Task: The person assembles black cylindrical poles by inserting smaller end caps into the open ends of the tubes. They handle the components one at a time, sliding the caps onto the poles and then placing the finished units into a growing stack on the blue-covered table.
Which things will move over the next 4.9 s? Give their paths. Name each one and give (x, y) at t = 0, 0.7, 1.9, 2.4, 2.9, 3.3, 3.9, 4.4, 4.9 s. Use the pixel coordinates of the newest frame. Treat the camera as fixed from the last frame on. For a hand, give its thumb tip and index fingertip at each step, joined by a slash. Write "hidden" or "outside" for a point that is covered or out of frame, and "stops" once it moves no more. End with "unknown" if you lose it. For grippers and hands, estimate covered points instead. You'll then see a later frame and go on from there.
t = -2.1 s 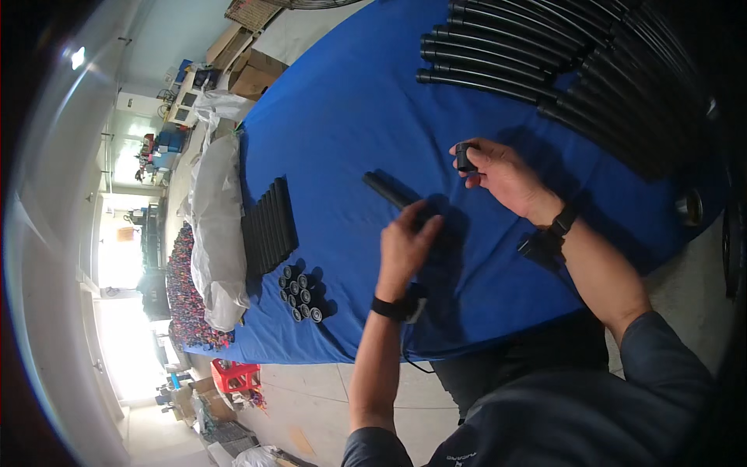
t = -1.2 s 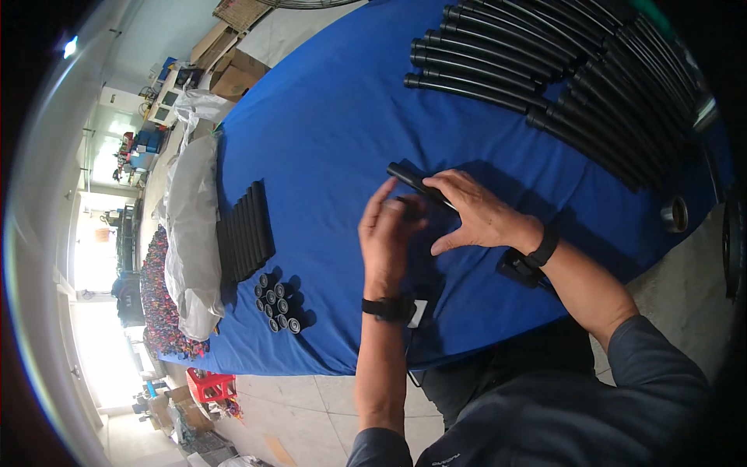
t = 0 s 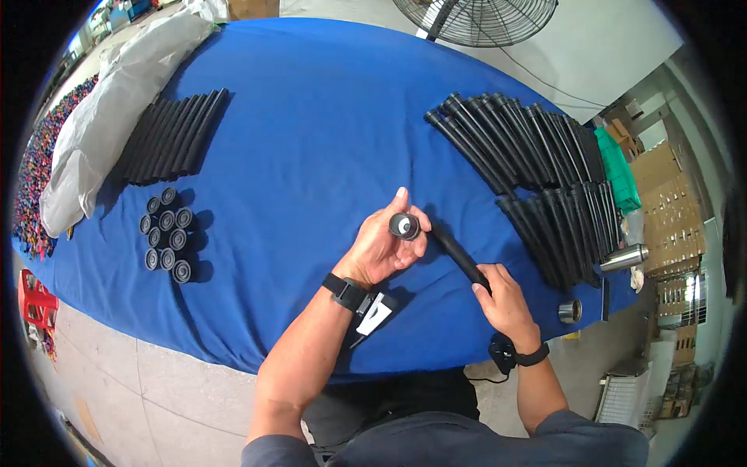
black plastic tube: (463, 260) (473, 264) (467, 276) (461, 251) (458, 257) (496, 258) (474, 280) (429, 287) (420, 289)
black end cap: (404, 225) (419, 260) (410, 278) (415, 275) (414, 280) (420, 251) (400, 230) (394, 221) (384, 215)
left hand: (396, 187)/(426, 226) (434, 237)/(452, 217) (438, 266)/(462, 257) (443, 259)/(466, 230) (442, 273)/(466, 251) (438, 225)/(444, 212) (372, 183)/(409, 217) (368, 179)/(406, 210) (376, 179)/(395, 198)
right hand: (476, 288)/(481, 272) (478, 290)/(485, 277) (467, 291)/(473, 270) (492, 248)/(472, 247) (486, 258)/(463, 254) (521, 241)/(502, 237) (491, 277)/(460, 279) (442, 291)/(415, 290) (430, 291)/(404, 296)

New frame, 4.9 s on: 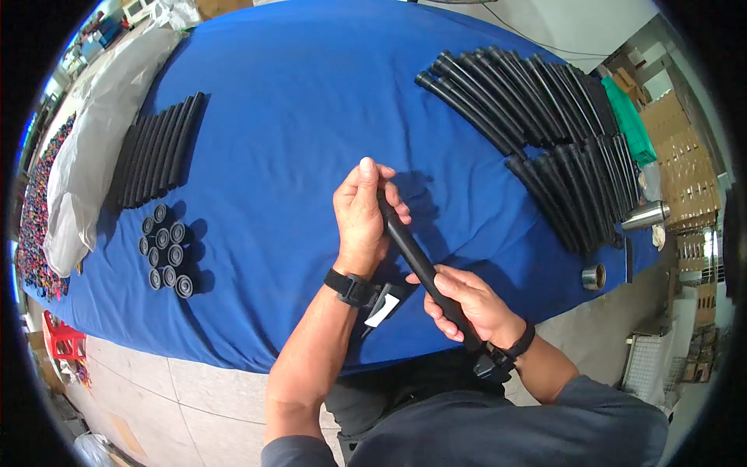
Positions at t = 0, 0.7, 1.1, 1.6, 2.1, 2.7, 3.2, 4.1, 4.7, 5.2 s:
black plastic tube: (427, 273) (423, 250) (413, 260) (400, 254) (409, 267) (400, 264) (394, 248) (464, 141) (539, 89) (535, 83)
black end cap: (379, 196) (380, 196) (357, 195) (349, 199) (347, 202) (339, 199) (342, 192) (423, 89) (514, 55) (508, 51)
left hand: (365, 159)/(390, 175) (333, 157)/(379, 161) (333, 157)/(361, 174) (325, 161)/(351, 178) (330, 159)/(350, 177) (328, 160)/(343, 174) (319, 155)/(343, 164) (310, 156)/(354, 152) (349, 159)/(373, 162) (354, 160)/(375, 163)
right hand: (440, 273)/(413, 280) (430, 272)/(427, 261) (436, 294)/(412, 287) (420, 300)/(423, 306) (436, 313)/(414, 315) (423, 309)/(411, 311) (412, 294)/(413, 293) (483, 188)/(486, 188) (544, 102)/(552, 103) (545, 104)/(550, 97)

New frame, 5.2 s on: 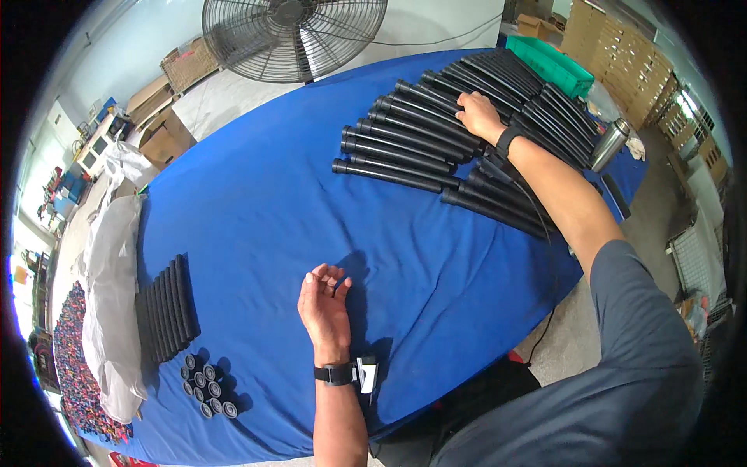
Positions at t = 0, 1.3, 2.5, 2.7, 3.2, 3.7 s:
black plastic tube: (188, 295) (190, 287) (281, 271) (360, 263) (375, 258) (371, 264)
left hand: (307, 275)/(325, 268) (210, 286)/(183, 280) (301, 293)/(278, 284) (376, 297)/(366, 283) (208, 371)/(196, 390) (239, 396)/(222, 402)
right hand: (458, 113)/(460, 103) (371, 246)/(362, 253) (365, 256)/(349, 260) (360, 271)/(353, 281) (365, 268)/(359, 268) (362, 272)/(351, 271)

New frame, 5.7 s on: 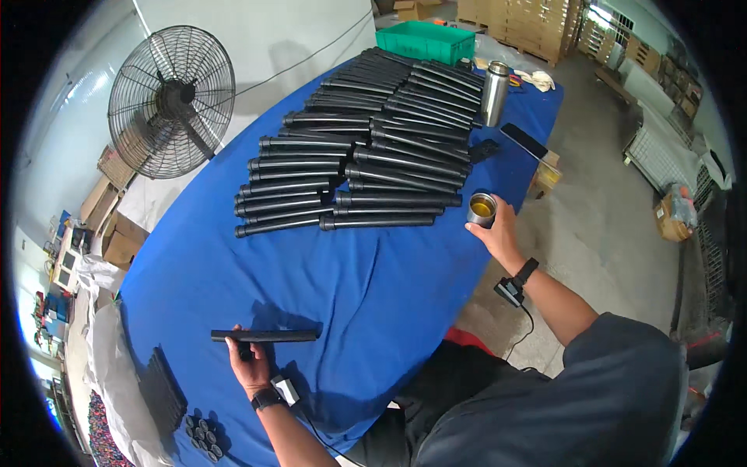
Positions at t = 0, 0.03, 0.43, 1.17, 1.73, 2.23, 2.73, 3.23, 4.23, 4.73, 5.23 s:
steel thermos cup: (482, 210) (482, 210) (470, 216) hidden hidden (434, 464) outside hidden (558, 265) (543, 72) (501, 57)
left hand: (225, 338)/(235, 326) (225, 338)/(236, 326) (224, 339)/(236, 327) (226, 339)/(236, 326) (227, 336)/(239, 325) (230, 336)/(241, 324) (230, 333)/(241, 323) (237, 329)/(248, 325) (220, 339)/(230, 324) (219, 343)/(228, 330) (219, 346)/(228, 334)
right hand: (468, 225)/(492, 196) (468, 225)/(491, 196) (458, 243)/(475, 196) (461, 465)/(405, 455) outside unknown

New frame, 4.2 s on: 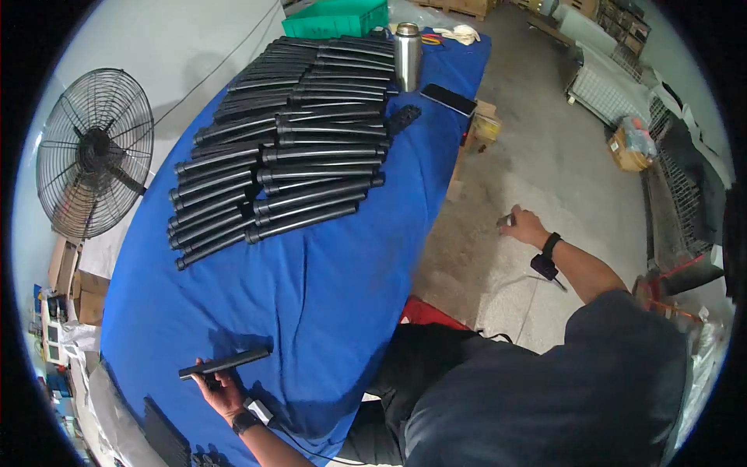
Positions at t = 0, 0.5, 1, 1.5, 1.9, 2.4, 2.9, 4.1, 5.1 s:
black plastic tube: (224, 362) (224, 370) (226, 373) (226, 375) (232, 378) (229, 355) (258, 353) (262, 331) (265, 326)
black end cap: (212, 382) (215, 387) (216, 390) (214, 392) (218, 396) (220, 374) (238, 376) (264, 375) (225, 359)
steel thermos cup: (507, 222) (445, 25) (401, 19) (405, 25) (396, 35) stops
left hand: (193, 376)/(198, 358) (193, 380)/(198, 365) (194, 383)/(199, 369) (194, 384)/(198, 370) (196, 387)/(202, 375) (199, 366)/(208, 351) (247, 378)/(243, 346) (257, 362)/(247, 334) (210, 356)/(216, 348)
right hand: (498, 221)/(507, 215) (442, 30)/(450, 18) (398, 24)/(404, 13) (392, 27)/(411, 17) (387, 28)/(394, 18) (281, 175)/(286, 186) (287, 346)/(265, 332) (259, 319)/(249, 322) (271, 336)/(278, 336)

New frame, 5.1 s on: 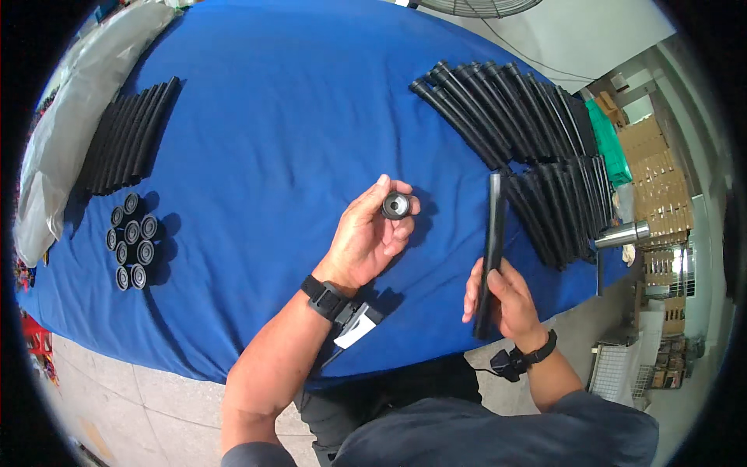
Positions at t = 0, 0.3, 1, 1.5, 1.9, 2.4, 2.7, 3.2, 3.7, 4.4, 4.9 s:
black plastic tube: (491, 256) (476, 267) (409, 270) (398, 263) (394, 258) (396, 268) (380, 258) (379, 253) (434, 157) (413, 261) (425, 259)
black end cap: (396, 207) (395, 215) (366, 198) (356, 196) (353, 194) (346, 198) (338, 199) (341, 199) (395, 121) (367, 193) (371, 189)
left hand: (382, 179)/(408, 189) (381, 177)/(420, 200) (336, 158)/(379, 180) (335, 161)/(364, 189) (330, 163)/(361, 189) (320, 155)/(350, 184) (315, 160)/(340, 185) (307, 157)/(353, 168) (334, 152)/(354, 150) (396, 179)/(389, 201) (391, 168)/(388, 193)
right hand: (494, 271)/(476, 270) (484, 282)/(464, 287) (430, 285)/(400, 283) (412, 286)/(398, 275) (406, 287)/(407, 264) (419, 300)/(393, 295) (398, 301)/(402, 311) (402, 292)/(412, 293) (449, 190)/(462, 178) (437, 306)/(425, 291) (458, 294)/(434, 297)

